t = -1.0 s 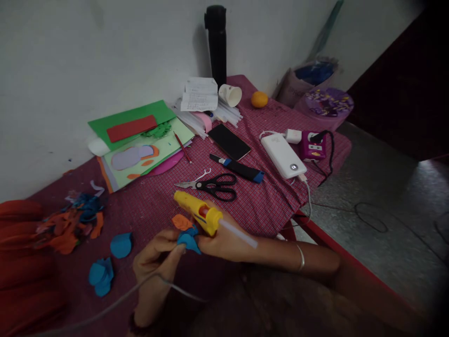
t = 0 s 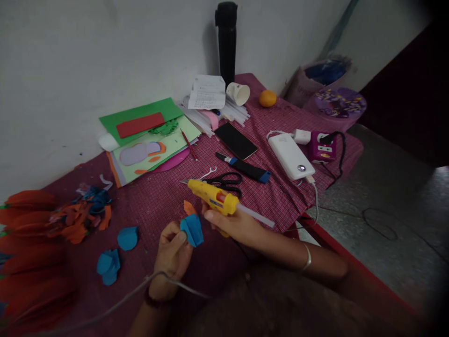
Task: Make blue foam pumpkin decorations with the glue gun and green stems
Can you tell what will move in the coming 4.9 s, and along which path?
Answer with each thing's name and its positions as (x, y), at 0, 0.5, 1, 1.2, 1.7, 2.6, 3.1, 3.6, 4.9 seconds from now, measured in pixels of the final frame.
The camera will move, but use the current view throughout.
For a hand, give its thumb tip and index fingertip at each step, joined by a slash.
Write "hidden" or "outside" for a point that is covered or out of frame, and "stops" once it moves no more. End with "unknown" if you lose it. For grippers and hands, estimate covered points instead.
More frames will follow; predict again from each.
yellow hot glue gun: (214, 198) (221, 225) (222, 229) (219, 228) (217, 230) (224, 238) (221, 225) stops
blue foam petal bundle with orange tip: (192, 229) (177, 229) (175, 231) (175, 234) (175, 235) (172, 225) (177, 231) stops
left hand: (187, 233)/(181, 243) (170, 232)/(168, 243) (168, 234)/(164, 244) (168, 236)/(164, 244) (167, 235)/(165, 240) (165, 228)/(165, 236) (168, 233)/(169, 234) stops
right hand: (205, 215)/(206, 212) (216, 245)/(217, 241) (213, 255)/(210, 232) (213, 256)/(208, 234) (214, 254)/(208, 237) (220, 263)/(211, 237) (227, 236)/(230, 256) stops

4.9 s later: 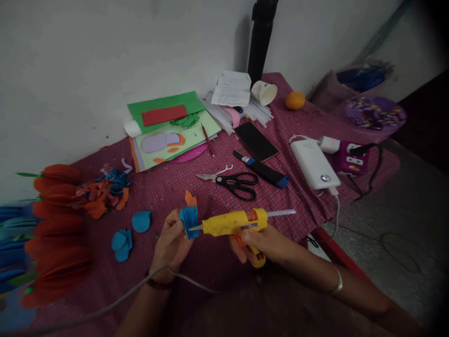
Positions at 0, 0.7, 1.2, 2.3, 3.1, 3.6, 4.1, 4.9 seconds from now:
yellow hot glue gun: (236, 223) (235, 222) (235, 225) (237, 250) (235, 238) (243, 221) stops
left hand: (182, 222)/(180, 226) (183, 222)/(179, 228) (183, 224)/(179, 230) (181, 224)/(177, 233) (184, 224)/(180, 234) (188, 222)/(181, 233) (189, 222)/(183, 232) (190, 227)/(184, 234)
right hand: (242, 233)/(242, 257) (241, 232)/(241, 258) (234, 243)/(225, 236) (229, 282)/(219, 235) (235, 266)/(225, 237) (251, 235)/(229, 237) (248, 236)/(226, 235) (244, 241)/(227, 227)

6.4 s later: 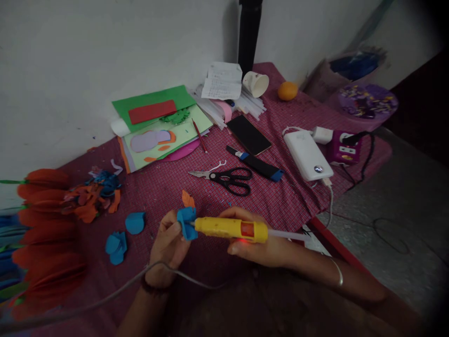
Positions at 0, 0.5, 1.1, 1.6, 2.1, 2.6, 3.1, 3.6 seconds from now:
yellow hot glue gun: (233, 229) (234, 232) (233, 229) (227, 241) (229, 225) (237, 225) (240, 218) (244, 221)
right hand: (224, 255)/(218, 223) (226, 257)/(221, 227) (225, 258)/(219, 224) (221, 268)/(216, 234) (223, 251)/(218, 225) (228, 248)/(221, 220) (233, 235)/(228, 215) (239, 246)/(231, 224)

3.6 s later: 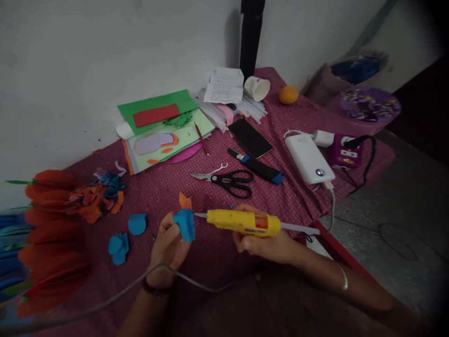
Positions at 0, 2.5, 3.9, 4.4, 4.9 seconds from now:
yellow hot glue gun: (245, 223) (320, 116) stops
blue foam petal bundle with orange tip: (185, 224) (129, 222) (206, 179) (218, 161) (227, 156)
left hand: (180, 225)/(177, 230) (112, 238)/(121, 228) (195, 188)/(194, 191) (215, 165)/(207, 172) (216, 165)/(213, 171)
right hand: (240, 247)/(232, 226) (330, 47)/(317, 55) (202, 189)/(206, 176) (212, 169)/(208, 152) (226, 158)/(225, 153)

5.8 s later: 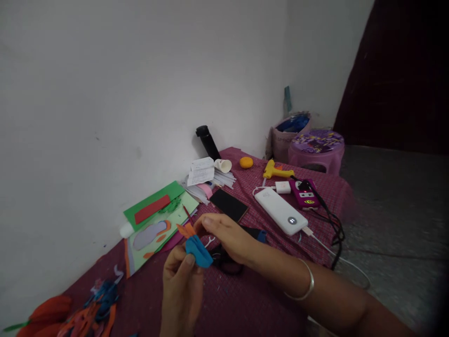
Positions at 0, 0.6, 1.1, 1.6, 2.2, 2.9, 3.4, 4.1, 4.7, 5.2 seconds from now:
blue foam petal bundle with orange tip: (198, 251) (184, 244) (183, 246) (191, 248) (191, 250) (187, 251) (192, 247) (187, 248) (192, 254) (191, 248)
left hand: (193, 254)/(190, 267) (180, 249)/(179, 251) (182, 254)/(177, 262) (189, 260)/(183, 266) (183, 265)/(185, 270) (184, 253)/(179, 265) (189, 250)/(186, 256) (182, 251)/(179, 259) (183, 265)/(185, 272) (184, 262)/(186, 267)
right hand: (202, 219)/(196, 237) (192, 253)/(192, 245) (193, 249)/(196, 251) (198, 247)/(195, 244) (197, 245)/(192, 241) (191, 244)/(200, 251) (195, 251)/(207, 253) (188, 266)/(201, 261) (192, 258)/(197, 253) (194, 253)/(191, 243)

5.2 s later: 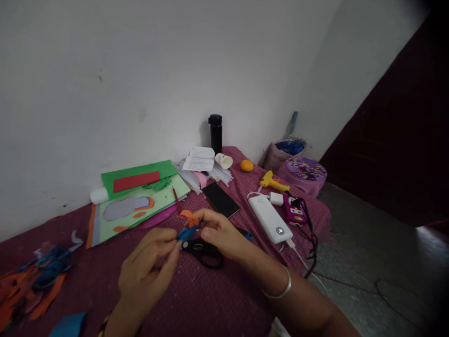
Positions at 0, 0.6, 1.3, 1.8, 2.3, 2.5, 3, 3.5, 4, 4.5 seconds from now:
blue foam petal bundle with orange tip: (187, 232) (185, 230) (194, 246) (189, 241) (188, 241) (190, 243) (187, 233) (181, 239) (183, 229) (180, 257)
right hand: (197, 239)/(187, 227) (188, 229)/(191, 225) (198, 241)/(190, 241) (196, 235)/(190, 239) (194, 235)/(189, 236) (195, 236)/(189, 236) (191, 229)/(192, 230) (184, 234)/(187, 236) (186, 229)/(194, 230) (179, 245)/(192, 251)

